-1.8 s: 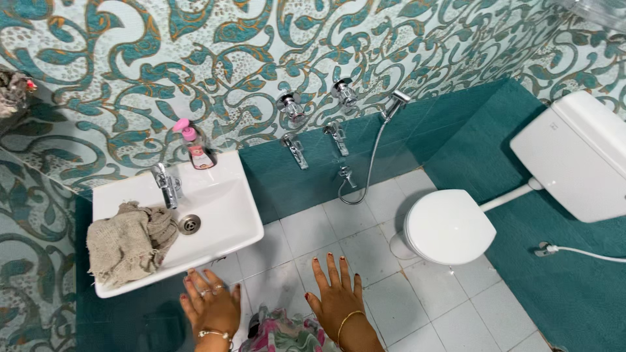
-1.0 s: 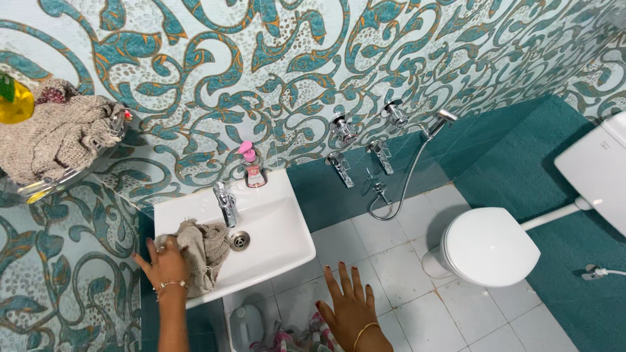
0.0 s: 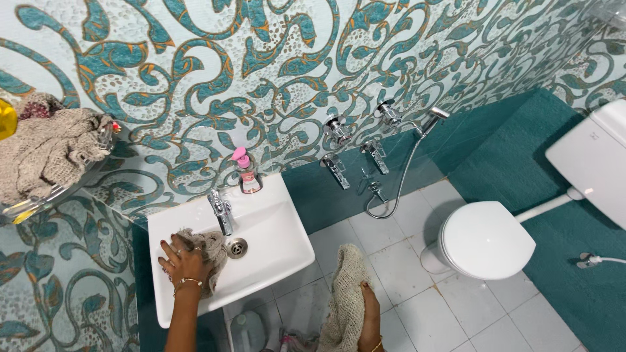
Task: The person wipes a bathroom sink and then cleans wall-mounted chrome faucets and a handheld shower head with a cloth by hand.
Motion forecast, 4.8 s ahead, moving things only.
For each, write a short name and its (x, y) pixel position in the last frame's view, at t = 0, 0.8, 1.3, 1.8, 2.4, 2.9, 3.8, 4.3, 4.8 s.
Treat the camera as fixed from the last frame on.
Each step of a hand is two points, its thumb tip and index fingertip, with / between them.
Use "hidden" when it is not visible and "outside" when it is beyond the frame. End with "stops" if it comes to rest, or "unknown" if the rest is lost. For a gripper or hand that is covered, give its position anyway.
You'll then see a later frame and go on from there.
light beige woven cloth: (346, 298) (329, 289) (315, 281) (303, 261) (284, 244) (225, 199) (234, 219) (210, 207) (238, 231)
brown cloth with maroon edge: (202, 254) (137, 190) (166, 224) stops
left hand: (211, 266)/(199, 251) (138, 206)/(129, 199) (181, 240)/(157, 219) (284, 264)/(277, 248) (251, 242)/(243, 238) (189, 185)/(166, 181) (230, 240)/(225, 232) (222, 230)/(220, 227) (227, 251)/(217, 242)
right hand: (369, 285)/(349, 282) (355, 279)/(344, 275) (347, 272)/(326, 270) (328, 254)/(309, 245) (325, 232)/(314, 236) (261, 209)/(264, 207) (253, 225)/(254, 214) (212, 206)/(211, 194) (252, 238)/(251, 232)

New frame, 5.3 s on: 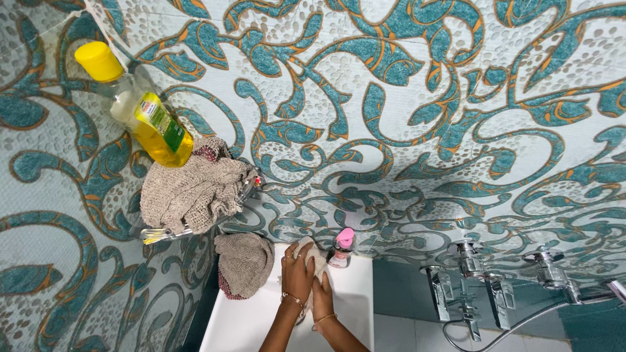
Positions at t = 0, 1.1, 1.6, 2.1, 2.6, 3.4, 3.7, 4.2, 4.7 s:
light beige woven cloth: (312, 262) (302, 282) (293, 275) (305, 318) (303, 288) (314, 325) (300, 271) (299, 276) (318, 310)
left hand: (312, 259)/(311, 243) (289, 296)/(273, 289) (289, 301)/(283, 292) (285, 323)/(267, 309) (298, 293)/(290, 274) (291, 324)/(292, 309) (288, 289)/(291, 290) (289, 286)/(300, 287) (297, 286)/(301, 294)
right hand: (315, 276)/(314, 266) (312, 288)/(318, 273) (292, 294)/(309, 268) (316, 327)/(332, 300) (308, 294)/(311, 272) (329, 325)/(321, 317) (299, 283)/(307, 262) (299, 265)/(304, 260) (319, 317)/(320, 299)

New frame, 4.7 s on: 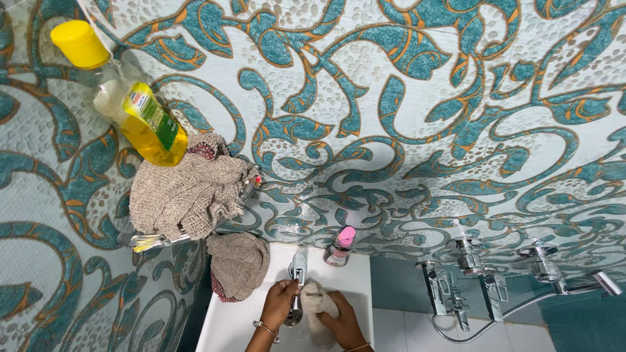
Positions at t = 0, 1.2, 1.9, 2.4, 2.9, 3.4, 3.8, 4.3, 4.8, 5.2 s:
light beige woven cloth: (318, 308) (306, 315) (310, 280) (321, 303) (284, 278) (290, 314) (302, 285) (309, 274) (317, 322) (308, 329)
left hand: (295, 283)/(299, 291) (286, 317)/(289, 320) (273, 305)/(274, 302) (270, 306)/(272, 302) (275, 305)/(256, 277) (287, 338)/(279, 314) (289, 300)/(289, 264) (300, 282)/(304, 254) (308, 328)/(311, 301) (294, 340)/(298, 315)
right hand: (320, 314)/(320, 296) (303, 321)/(302, 299) (315, 274)/(307, 272) (328, 292)/(319, 292) (282, 305)/(280, 276) (295, 334)/(282, 309) (304, 299)/(305, 270) (306, 284)/(311, 257) (306, 328)/(310, 308) (300, 345)/(300, 324)

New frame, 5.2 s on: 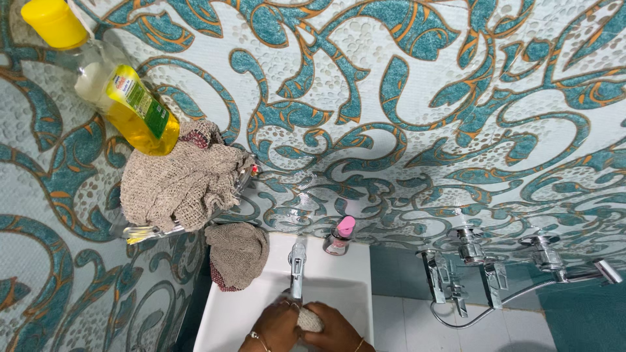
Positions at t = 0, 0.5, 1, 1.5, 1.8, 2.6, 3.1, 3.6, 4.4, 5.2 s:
light beige woven cloth: (309, 321) (301, 272) (304, 311) (305, 288) (297, 256) (303, 315) (315, 288) (320, 311) (315, 291) (314, 299)
left hand: (295, 331)/(300, 306) (291, 296)/(289, 259) (293, 336)/(294, 301) (291, 310)/(288, 268) (291, 280)/(282, 249) (296, 324)/(294, 301) (304, 295)/(300, 272) (293, 292)/(291, 271) (302, 298)/(297, 272) (299, 297)/(294, 276)
right hand: (302, 336)/(302, 315) (302, 297)/(297, 264) (303, 341)/(295, 310) (307, 309)/(299, 277) (300, 277)/(294, 241) (310, 328)/(306, 301) (320, 274)/(327, 254) (330, 297)/(337, 278) (315, 268)/(314, 256) (315, 270)/(314, 257)

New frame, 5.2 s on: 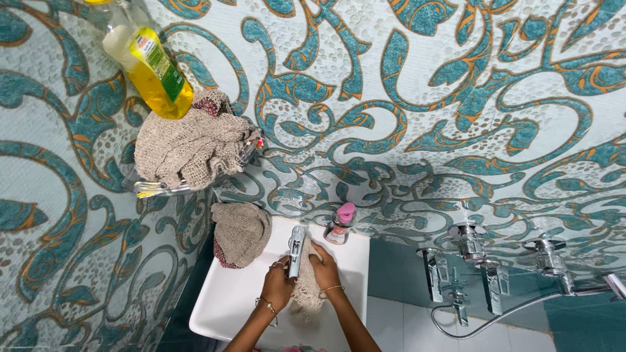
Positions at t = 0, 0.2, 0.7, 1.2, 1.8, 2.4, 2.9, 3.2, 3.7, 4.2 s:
light beige woven cloth: (308, 284) (309, 292) (294, 273) (270, 262) (281, 278) (278, 279) (274, 302) (265, 293) (290, 270) (287, 279)
left hand: (294, 279)/(291, 258) (294, 281)/(289, 259) (291, 276)/(279, 265) (257, 247)/(253, 234) (286, 256)/(282, 243) (277, 258)/(275, 244) (275, 285)/(283, 288) (264, 275)/(257, 264) (309, 289)/(309, 256) (287, 302)/(290, 279)
right hand: (312, 256)/(312, 244) (311, 268)/(309, 255) (297, 297)/(310, 254) (272, 323)/(273, 295) (283, 321)/(281, 305) (290, 324)/(282, 310) (288, 325)/(280, 312) (293, 326)/(285, 315) (296, 326)/(295, 328) (297, 326)/(293, 323)

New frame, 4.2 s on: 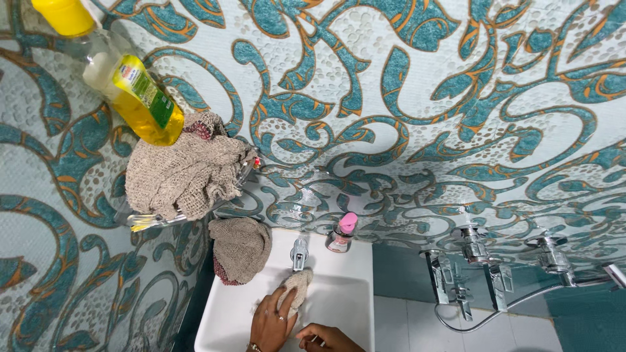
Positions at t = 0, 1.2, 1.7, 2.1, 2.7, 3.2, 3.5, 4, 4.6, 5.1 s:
light beige woven cloth: (291, 293) (281, 284) (288, 297) (295, 288) (279, 309) (290, 268) (290, 270) (287, 297) (295, 288) (290, 317)
left hand: (293, 316)/(295, 293) (288, 276)/(289, 261) (288, 301)/(285, 282) (293, 278)/(292, 261) (286, 300)/(288, 281) (291, 248)/(289, 237) (288, 257)/(287, 246) (289, 295)/(280, 270) (293, 267)/(289, 254) (295, 307)/(288, 298)
right hand: (305, 342)/(300, 338) (305, 275)/(308, 262) (309, 294)/(309, 280) (313, 271)/(314, 261) (311, 303)/(310, 293) (313, 254)/(309, 243) (312, 269)/(307, 253) (319, 304)/(312, 291) (318, 270)/(314, 258) (319, 311)/(315, 303)

